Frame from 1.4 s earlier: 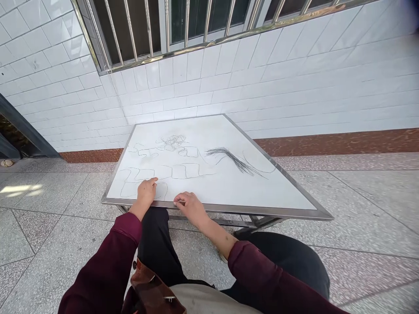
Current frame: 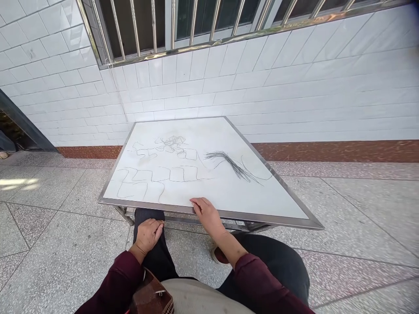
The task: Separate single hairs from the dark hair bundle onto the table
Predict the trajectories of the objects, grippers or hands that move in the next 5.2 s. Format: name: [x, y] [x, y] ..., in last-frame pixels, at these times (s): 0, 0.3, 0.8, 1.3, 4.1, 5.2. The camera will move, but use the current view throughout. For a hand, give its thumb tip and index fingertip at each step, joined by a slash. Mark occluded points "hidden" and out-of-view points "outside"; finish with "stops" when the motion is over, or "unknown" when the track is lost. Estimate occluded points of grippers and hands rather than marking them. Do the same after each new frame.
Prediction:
thin dark hair strand: hidden hidden hidden hidden [250, 165] [202, 228]
left hand: [161, 225]/[164, 224] [163, 226]/[166, 226] [169, 233]/[171, 235] [173, 233]/[174, 237] [169, 223]/[171, 225] [203, 228]/[200, 209]
right hand: [194, 203]/[189, 202] [201, 199]/[198, 200] [203, 201]/[199, 202] [231, 163]/[226, 163] [242, 144]/[239, 146] [209, 233]/[204, 233]

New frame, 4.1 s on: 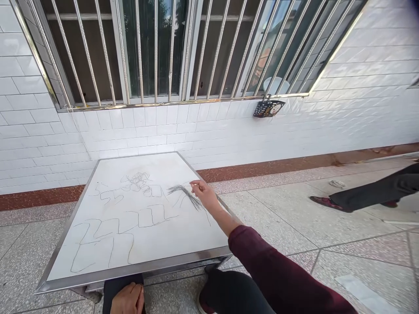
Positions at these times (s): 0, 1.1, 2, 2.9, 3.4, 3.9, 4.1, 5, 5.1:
thin dark hair strand: [202, 202] [173, 307] outside outside outside [160, 307] [163, 302] outside outside
left hand: [142, 291]/[145, 293] [173, 310]/[168, 277] [166, 310]/[161, 280] [155, 298]/[153, 279] [140, 287]/[139, 272] [152, 285]/[150, 265] [158, 283]/[155, 262] [166, 295]/[164, 284] [164, 293]/[162, 282]
right hand: [192, 185]/[190, 185] [181, 313]/[176, 313] outside outside outside outside outside outside outside

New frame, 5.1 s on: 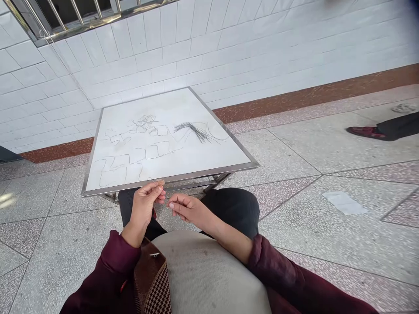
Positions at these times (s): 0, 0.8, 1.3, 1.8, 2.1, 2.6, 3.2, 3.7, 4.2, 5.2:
thin dark hair strand: [166, 200] [167, 202] [167, 202] [165, 205] [170, 205] [168, 200] [169, 200] [171, 196] [176, 197] [175, 199]
left hand: [164, 187]/[164, 184] [165, 192]/[165, 187] [165, 191]/[165, 187] [168, 197]/[169, 191] [171, 202]/[173, 195] [169, 197]/[171, 189] [170, 195]/[171, 191] [171, 197]/[168, 188] [175, 199]/[170, 186] [178, 207]/[173, 189]
right hand: [168, 203]/[170, 208] [168, 203]/[170, 211] [172, 206]/[168, 208] [171, 211]/[166, 213] [175, 213]/[169, 218] [173, 206]/[171, 208] [173, 206]/[173, 208] [177, 200]/[178, 195] [181, 193]/[182, 192] [186, 194]/[181, 197]

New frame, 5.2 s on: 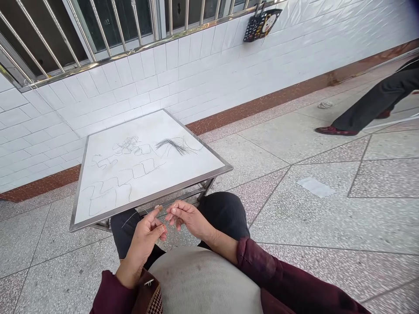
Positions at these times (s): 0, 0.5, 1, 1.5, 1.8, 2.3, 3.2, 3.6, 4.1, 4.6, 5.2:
thin dark hair strand: [164, 215] [168, 215] [161, 219] [156, 205] [148, 188] [147, 187] stops
left hand: [166, 223]/[161, 206] [168, 228]/[163, 208] [167, 225]/[163, 209] [157, 210]/[155, 202] [153, 220]/[153, 213] [145, 213]/[148, 206] [154, 207]/[155, 195] [152, 205]/[152, 194] [142, 233]/[146, 226] [145, 234]/[147, 230] [143, 225]/[145, 223]
right hand: [171, 209]/[169, 212] [184, 198]/[180, 202] [176, 220]/[169, 222] [167, 204]/[163, 205] [161, 195]/[158, 197] [160, 192]/[156, 194] [159, 191]/[156, 193] [159, 191]/[156, 191] [177, 191]/[173, 191] [182, 221]/[180, 224] [181, 194]/[177, 193]

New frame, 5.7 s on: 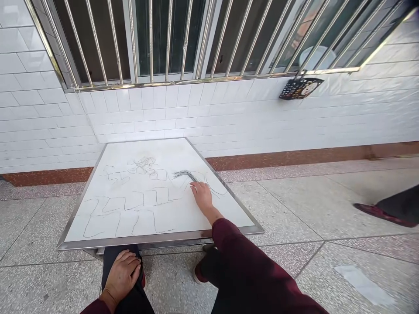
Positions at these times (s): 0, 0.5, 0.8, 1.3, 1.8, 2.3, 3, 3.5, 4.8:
thin dark hair strand: hidden hidden [198, 181] [208, 211] [178, 245] [179, 257] [188, 250] [201, 297] [199, 295]
left hand: [138, 264]/[144, 262] [141, 264]/[146, 262] [142, 262]/[148, 261] [151, 262]/[156, 261] [173, 252]/[169, 226] [173, 261]/[170, 234] [145, 242]/[145, 224] [165, 259]/[166, 235] [161, 259]/[171, 239]
right hand: [193, 186]/[190, 184] [194, 183]/[191, 185] [200, 180]/[197, 181] [203, 197]/[196, 196] [189, 247]/[179, 238] [189, 259]/[179, 253] [198, 251]/[189, 251] [187, 257]/[177, 253] [185, 257]/[176, 251]

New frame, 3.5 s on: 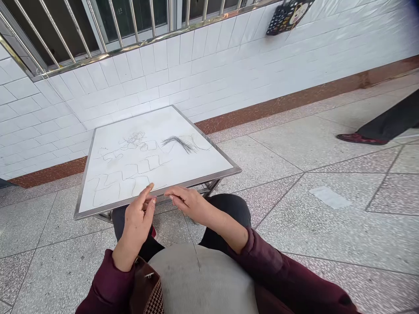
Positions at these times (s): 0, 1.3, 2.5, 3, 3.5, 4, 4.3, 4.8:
thin dark hair strand: [182, 216] [179, 215] [166, 183] [162, 202] [158, 208] stops
left hand: [154, 200]/[153, 186] [151, 201]/[155, 186] [141, 195]/[132, 183] [160, 196]/[161, 193] [155, 197]/[155, 193] stops
right hand: [171, 196]/[164, 196] [170, 196]/[163, 195] [168, 194]/[167, 199] [165, 205]/[163, 208] [158, 214]/[161, 217] [158, 212]/[159, 215] [162, 210]/[160, 213] [162, 209]/[158, 212]

